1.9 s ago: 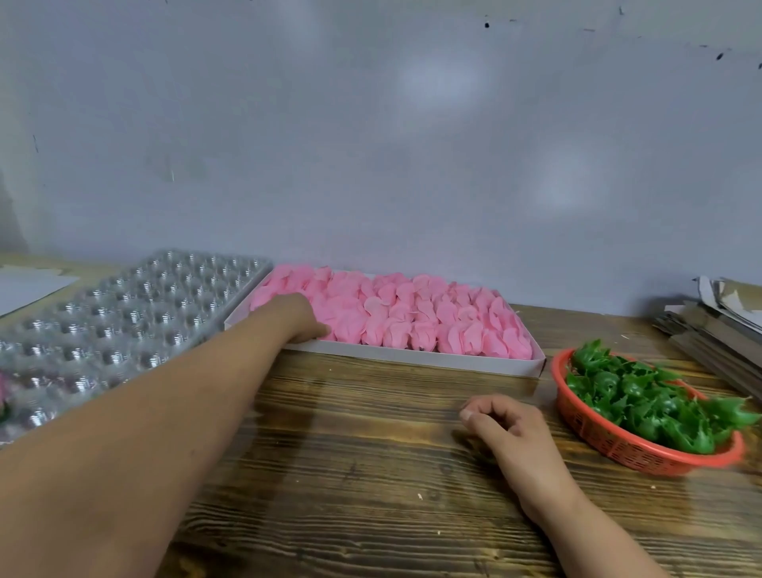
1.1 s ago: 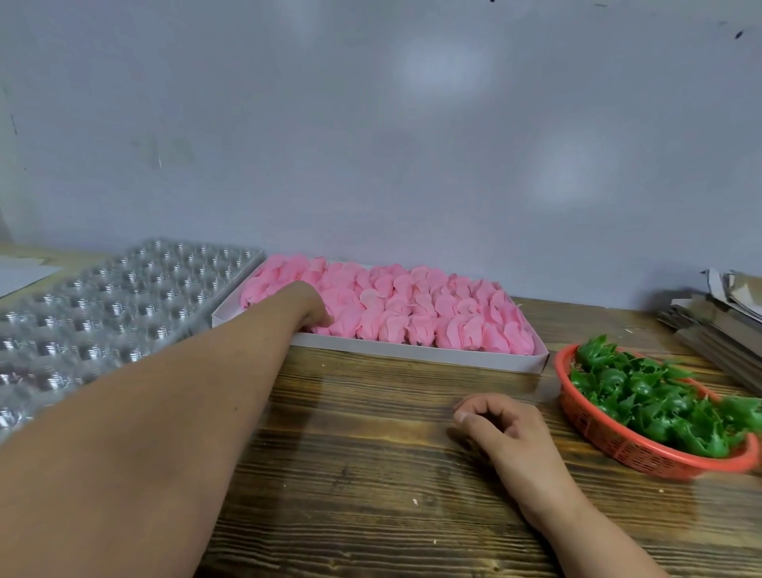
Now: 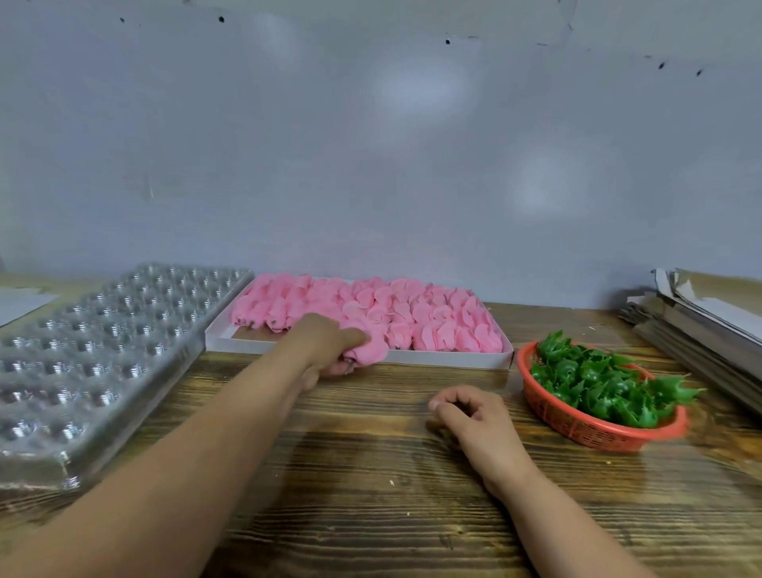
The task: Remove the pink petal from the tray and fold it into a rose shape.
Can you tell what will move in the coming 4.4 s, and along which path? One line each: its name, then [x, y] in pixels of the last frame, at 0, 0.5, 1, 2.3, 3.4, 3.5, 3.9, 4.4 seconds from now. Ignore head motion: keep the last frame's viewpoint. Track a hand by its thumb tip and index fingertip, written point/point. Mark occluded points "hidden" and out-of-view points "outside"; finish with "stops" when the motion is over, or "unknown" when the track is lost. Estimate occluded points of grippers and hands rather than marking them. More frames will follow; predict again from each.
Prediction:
pink rose petal piece: [367, 346] [409, 373] [416, 392] [421, 402] [421, 379] [422, 379] [408, 373] [408, 383]
left hand: [365, 337]/[353, 345] [410, 372]/[399, 370] [420, 387]/[418, 385] [420, 394]/[428, 397] [467, 400]/[467, 394] [465, 394]/[466, 393] [430, 365]/[452, 370] [438, 370]/[463, 384]
right hand: [428, 405]/[427, 417] [432, 400]/[432, 420] [423, 407]/[414, 400] [432, 401]/[428, 389] [429, 382]/[418, 385] [432, 380]/[421, 392] [412, 409]/[406, 391] [413, 395]/[412, 414]

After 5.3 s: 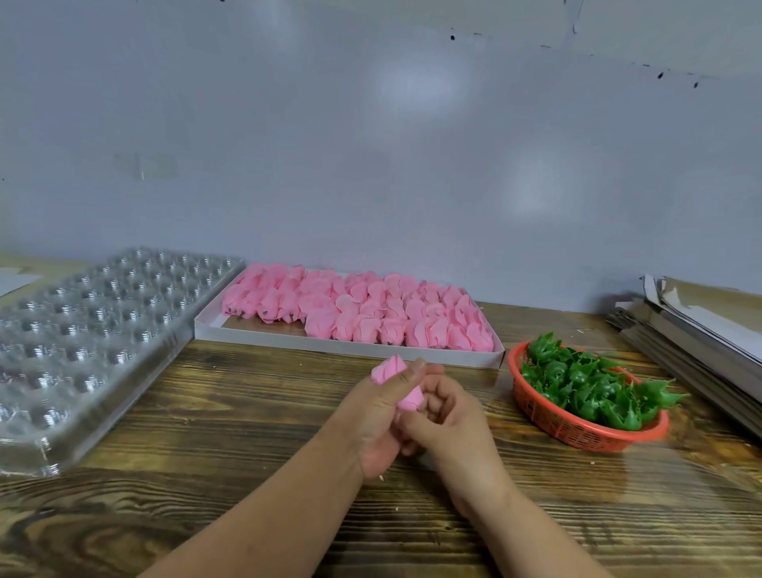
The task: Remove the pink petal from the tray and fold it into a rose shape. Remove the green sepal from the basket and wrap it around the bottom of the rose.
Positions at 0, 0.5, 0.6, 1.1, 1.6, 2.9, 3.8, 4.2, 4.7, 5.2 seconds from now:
left hand: [430, 366]/[448, 375] [430, 369]/[442, 374] [433, 369]/[445, 376] [432, 369]/[447, 379] [431, 371]/[440, 375] [432, 371]/[451, 381] [422, 366]/[436, 377] [415, 361]/[415, 385] [415, 356]/[413, 381] [422, 361]/[436, 372]
right hand: [393, 413]/[396, 402] [394, 415]/[402, 402] [395, 410]/[402, 406] [395, 412]/[396, 411] [392, 418]/[401, 402] [395, 406]/[399, 411] [408, 404]/[413, 422] [563, 382]/[560, 402] [563, 370]/[569, 399] [472, 396]/[474, 386]

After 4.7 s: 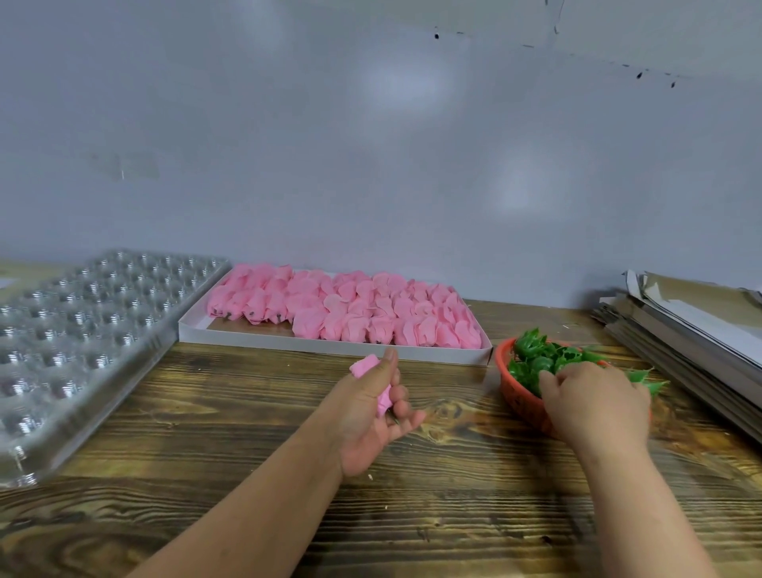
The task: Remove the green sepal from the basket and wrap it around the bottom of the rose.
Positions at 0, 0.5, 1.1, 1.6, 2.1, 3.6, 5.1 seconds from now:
green plastic sepal: hidden [454, 369] [413, 406] [396, 375] [409, 389] [409, 399] [409, 403]
left hand: [402, 354]/[400, 379] [409, 359]/[423, 369] [415, 376]/[417, 389] [392, 359]/[411, 363] [414, 367]/[421, 375] [401, 349]/[416, 387] [406, 362]/[427, 378]
right hand: [549, 364]/[555, 394] [460, 392]/[461, 382] [430, 422]/[433, 421] [392, 406]/[401, 369] [412, 389]/[414, 378] [406, 409]/[392, 394] [400, 416]/[391, 395]

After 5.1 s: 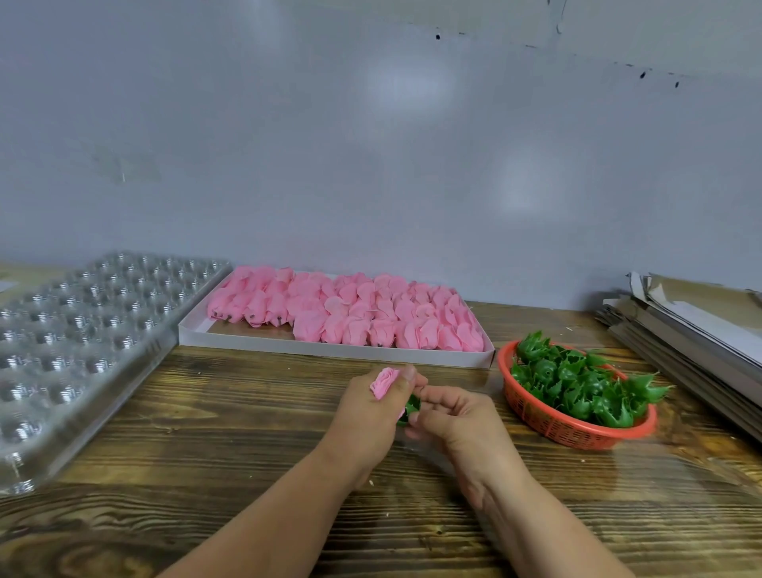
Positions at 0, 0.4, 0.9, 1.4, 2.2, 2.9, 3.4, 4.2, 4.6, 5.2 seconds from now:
green plastic sepal: [411, 408] [408, 414] [405, 404] [405, 402] [393, 409] [399, 412] [415, 420] [403, 402] stops
left hand: [408, 366]/[429, 382] [411, 366]/[434, 383] [400, 357]/[427, 363] [401, 351]/[430, 354] [379, 354]/[418, 358] [422, 383]/[443, 381] [443, 402]/[452, 379] [406, 348]/[434, 386] [441, 386]/[447, 396] [416, 363]/[438, 380]
right hand: [402, 421]/[392, 400] [403, 421]/[395, 402] [404, 418]/[394, 412] [401, 410]/[388, 404] [391, 422]/[384, 388] [395, 412]/[388, 394] [403, 402]/[387, 395] [390, 414]/[385, 398] [400, 409]/[390, 404] [386, 420]/[383, 397]

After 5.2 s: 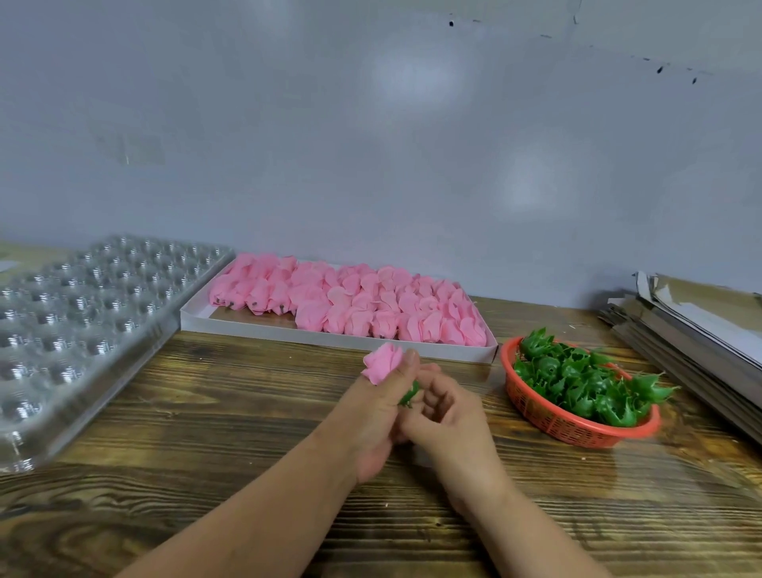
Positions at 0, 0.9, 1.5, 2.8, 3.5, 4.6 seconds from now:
pink rose petal piece: [383, 365] [397, 374] [396, 374] [410, 383] [415, 386] [422, 401]
green plastic sepal: [408, 394] hidden hidden [401, 407] [403, 410] hidden
left hand: [420, 355]/[441, 373] [447, 405]/[467, 399] [432, 393]/[408, 398] [435, 415]/[441, 395] [447, 417]/[446, 394] [457, 434]/[455, 421]
right hand: [387, 412]/[385, 388] [402, 416]/[398, 416] [452, 376]/[448, 367] [418, 407]/[413, 403] [446, 387]/[442, 381] [432, 390]/[428, 380]

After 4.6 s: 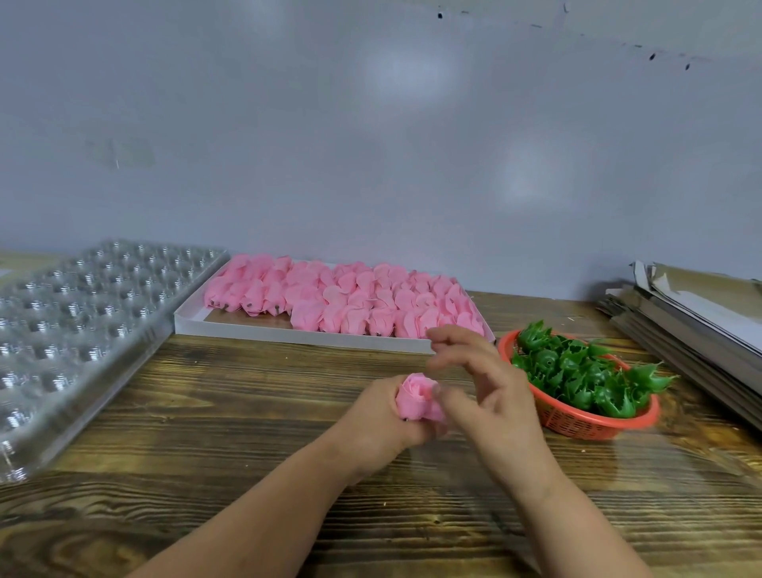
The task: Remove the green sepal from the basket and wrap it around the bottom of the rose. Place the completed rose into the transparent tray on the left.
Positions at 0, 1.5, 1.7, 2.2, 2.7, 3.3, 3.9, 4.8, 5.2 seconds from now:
pink rose petal piece: [418, 398] [430, 406] [426, 400] [429, 404] [425, 408] [422, 396] [422, 404] [419, 392] [341, 331]
left hand: [455, 430]/[452, 417] [461, 445]/[462, 433] [462, 443]/[455, 432] [459, 454]/[457, 437] [452, 457]/[451, 431] [453, 430]/[464, 422] [457, 443]/[451, 435] [447, 406]/[435, 409] [370, 322]/[355, 314]
right hand: [427, 387]/[423, 377] [440, 403]/[424, 366] [433, 439]/[418, 375] [424, 434]/[415, 397] [407, 431]/[418, 412] [408, 416]/[409, 402] [423, 420]/[426, 404] [442, 378]/[448, 397] [434, 398]/[444, 406]

